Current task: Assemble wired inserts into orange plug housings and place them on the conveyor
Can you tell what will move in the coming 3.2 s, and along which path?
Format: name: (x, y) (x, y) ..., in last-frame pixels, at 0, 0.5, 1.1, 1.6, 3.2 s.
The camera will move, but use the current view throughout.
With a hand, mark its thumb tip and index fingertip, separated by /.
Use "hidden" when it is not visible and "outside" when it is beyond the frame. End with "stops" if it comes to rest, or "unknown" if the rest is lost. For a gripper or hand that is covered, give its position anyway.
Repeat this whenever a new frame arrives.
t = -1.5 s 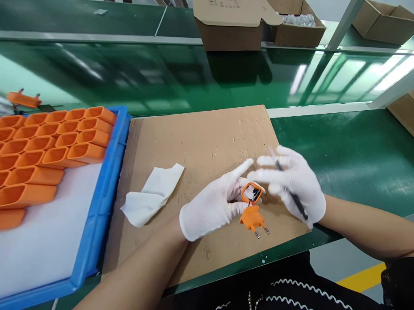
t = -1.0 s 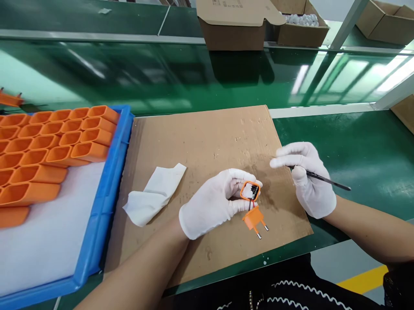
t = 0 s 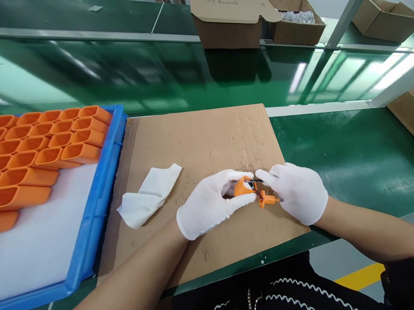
wired insert with orange two-pin cap: (264, 197) (251, 204) (252, 210) (255, 215) (254, 197)
dark metal tweezers: (257, 181) (288, 159) (289, 188) (291, 182) (314, 181)
left hand: (255, 196)/(252, 180) (250, 198)/(250, 178) (257, 201)/(255, 185) (262, 204)/(260, 193) (253, 194)/(249, 176)
right hand: (280, 182)/(266, 180) (277, 161)/(266, 157) (266, 207)/(274, 187) (264, 196)/(270, 192) (296, 180)/(278, 163)

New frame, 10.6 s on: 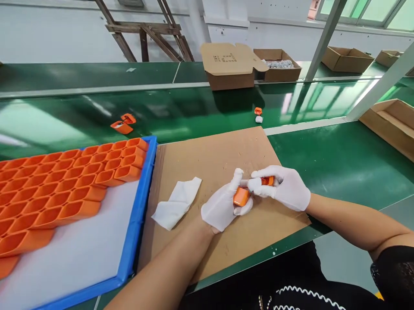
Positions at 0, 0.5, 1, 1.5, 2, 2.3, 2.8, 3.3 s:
orange plug housing: (241, 196) (240, 192) (241, 198) (242, 194) (237, 190) (237, 192) (239, 185) (236, 177)
wired insert with orange two-pin cap: (263, 182) (260, 179) (262, 188) (268, 195) (263, 188) (263, 188) (268, 176) (270, 174)
dark metal tweezers: hidden (277, 182) (276, 190) (274, 198) (277, 188) (277, 181) (286, 172) (288, 171)
left hand: (246, 168)/(254, 200) (249, 169)/(254, 186) (256, 179)/(248, 196) (270, 189)/(250, 202) (262, 186)/(252, 196) (260, 183)/(251, 200) (246, 185)/(247, 168) (250, 177)/(243, 166)
right hand: (253, 190)/(251, 180) (254, 185)/(250, 176) (250, 198)/(248, 178) (250, 198)/(250, 194) (253, 198)/(247, 185) (259, 196)/(257, 189) (262, 182)/(261, 170) (265, 180)/(265, 170)

